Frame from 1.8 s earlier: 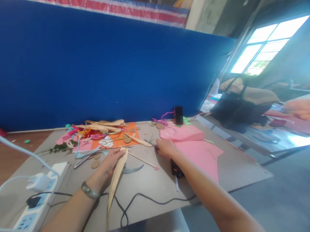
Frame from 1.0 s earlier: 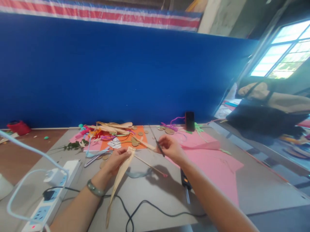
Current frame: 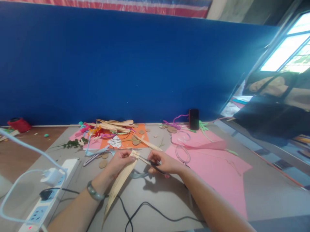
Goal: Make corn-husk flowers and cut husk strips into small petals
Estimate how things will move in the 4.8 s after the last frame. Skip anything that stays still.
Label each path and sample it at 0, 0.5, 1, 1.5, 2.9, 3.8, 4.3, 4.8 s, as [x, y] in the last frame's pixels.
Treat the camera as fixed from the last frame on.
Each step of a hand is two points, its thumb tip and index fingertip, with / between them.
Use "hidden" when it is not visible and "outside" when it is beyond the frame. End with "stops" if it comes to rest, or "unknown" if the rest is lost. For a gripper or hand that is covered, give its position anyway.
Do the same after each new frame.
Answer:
black-handled scissors: [150, 164] [150, 164] [149, 164] [149, 163] [155, 151] [154, 157] hidden hidden
dried corn husk: [119, 182] [119, 183] [119, 184] [118, 184] [121, 183] [143, 143] [150, 153] [144, 155]
left hand: [137, 158]/[135, 157] [138, 159]/[135, 160] [139, 159]/[136, 161] [138, 159]/[135, 162] [134, 155]/[134, 152] [127, 150]/[122, 151] [145, 171]/[144, 161] [141, 159]/[139, 160]
right hand: [149, 173]/[150, 162] [148, 173]/[151, 163] [149, 173]/[151, 165] [148, 173]/[152, 166] [152, 156]/[153, 150] [163, 139]/[158, 143] [147, 157]/[147, 158] [147, 158]/[148, 158]

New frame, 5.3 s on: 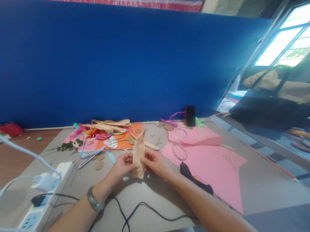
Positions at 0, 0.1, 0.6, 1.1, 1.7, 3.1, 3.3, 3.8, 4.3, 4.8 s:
black-handled scissors: hidden hidden hidden hidden [148, 154] [149, 159] [147, 162] stops
dried corn husk: [139, 156] [137, 158] [138, 155] [137, 158] [131, 152] [125, 141] [131, 146] [132, 150] [132, 151] [133, 147]
left hand: [139, 163]/[138, 158] [140, 165]/[138, 160] [135, 157]/[137, 156] [139, 165]/[142, 163] [134, 160]/[134, 155] [126, 152]/[124, 148] [130, 156]/[128, 152] [133, 159]/[131, 156] stops
right hand: [141, 158]/[140, 159] [140, 159]/[140, 160] [142, 158]/[141, 154] [139, 161]/[139, 157] [154, 160]/[155, 162] [149, 168]/[154, 162] [147, 168]/[152, 166] [145, 170]/[152, 169] [147, 167]/[152, 168] [145, 167]/[153, 166]

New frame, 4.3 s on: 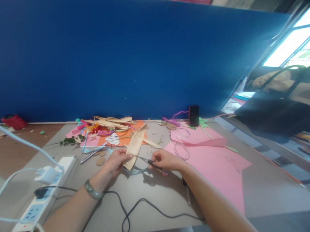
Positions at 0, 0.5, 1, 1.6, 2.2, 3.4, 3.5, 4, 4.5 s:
black-handled scissors: [148, 161] [148, 160] [148, 161] [147, 163] [148, 162] [141, 139] [145, 133] [146, 142] [150, 141]
dried corn husk: [135, 148] [136, 145] [136, 146] [138, 149] [137, 149] [128, 150] [127, 150] [133, 151] [136, 151]
pointed corn husk piece: hidden hidden hidden hidden hidden hidden [150, 133] [158, 133] [158, 133]
left hand: [134, 156]/[131, 154] [134, 155]/[133, 155] [135, 156]/[135, 156] [137, 159]/[136, 160] [137, 161]/[136, 162] unknown
right hand: [149, 166]/[154, 166] [147, 165]/[155, 165] [147, 166]/[156, 165] [146, 170]/[154, 166] [146, 169]/[156, 166] [144, 142]/[143, 138] [149, 137]/[148, 133] [135, 151]/[143, 147] [140, 149]/[147, 146]

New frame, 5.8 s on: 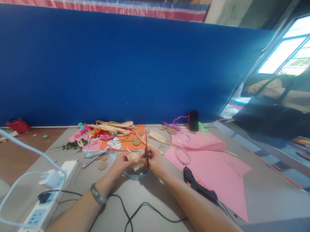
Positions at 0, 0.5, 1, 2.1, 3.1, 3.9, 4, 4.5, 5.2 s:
black-handled scissors: [146, 151] [149, 147] [147, 149] [150, 147] [140, 162] stops
dried corn husk: [136, 159] [137, 159] [135, 158] [137, 157] [122, 144] [127, 148] [127, 148] [127, 148] [129, 151]
left hand: [139, 161]/[138, 155] [137, 159]/[136, 157] [137, 158]/[133, 155] [134, 156]/[129, 160] [124, 145]/[122, 145] [129, 149]/[128, 150] [129, 149]/[128, 150] [128, 149]/[127, 149] [131, 153]/[130, 152]
right hand: [138, 158]/[145, 155] [140, 155]/[147, 153] [139, 157]/[147, 155] [141, 154]/[148, 152] [136, 170]/[144, 169] unknown

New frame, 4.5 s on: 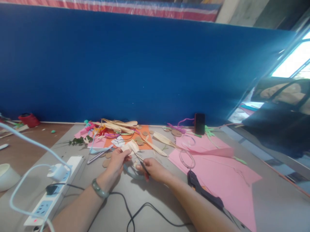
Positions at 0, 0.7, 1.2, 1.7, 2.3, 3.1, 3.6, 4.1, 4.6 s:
black-handled scissors: [141, 163] [142, 163] [142, 163] [146, 157] [151, 152] [146, 160] [142, 165] [143, 162] [141, 165]
dried corn husk: [131, 148] [133, 150] [133, 152] [135, 154] [139, 156] [133, 150] [129, 148] stops
left hand: [132, 149]/[131, 149] [136, 152]/[134, 152] [136, 153]/[134, 153] [135, 152]/[135, 152] [140, 157]/[136, 157] [133, 149]/[130, 152] [130, 147]/[127, 150] stops
right hand: [136, 166]/[145, 173] [135, 166]/[144, 173] [136, 166]/[144, 174] [139, 159]/[145, 162] [142, 158]/[148, 157] [139, 163]/[143, 158] [136, 170]/[143, 172] [137, 165]/[142, 169] [136, 172]/[143, 171]

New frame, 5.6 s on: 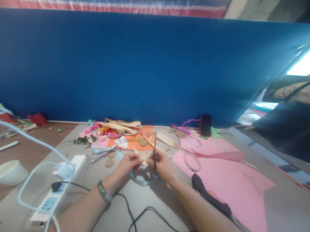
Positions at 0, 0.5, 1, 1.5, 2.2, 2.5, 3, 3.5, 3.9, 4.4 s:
black-handled scissors: [155, 153] [155, 152] [154, 153] [153, 155] [145, 162] [142, 165] stops
dried corn husk: [144, 157] [145, 157] [145, 156] [142, 159] [133, 151] stops
left hand: [144, 159]/[143, 162] [145, 160]/[141, 160] [146, 161]/[143, 162] [145, 165]/[145, 163] [135, 149]/[134, 150] [137, 151]/[136, 153] stops
right hand: [148, 159]/[152, 158] [148, 158]/[152, 158] [146, 160]/[151, 159] [144, 161]/[149, 159] [138, 164]/[141, 168] [136, 166]/[139, 174] [135, 165]/[139, 175] [135, 166]/[140, 177] [135, 165]/[141, 179] [136, 163]/[141, 174]

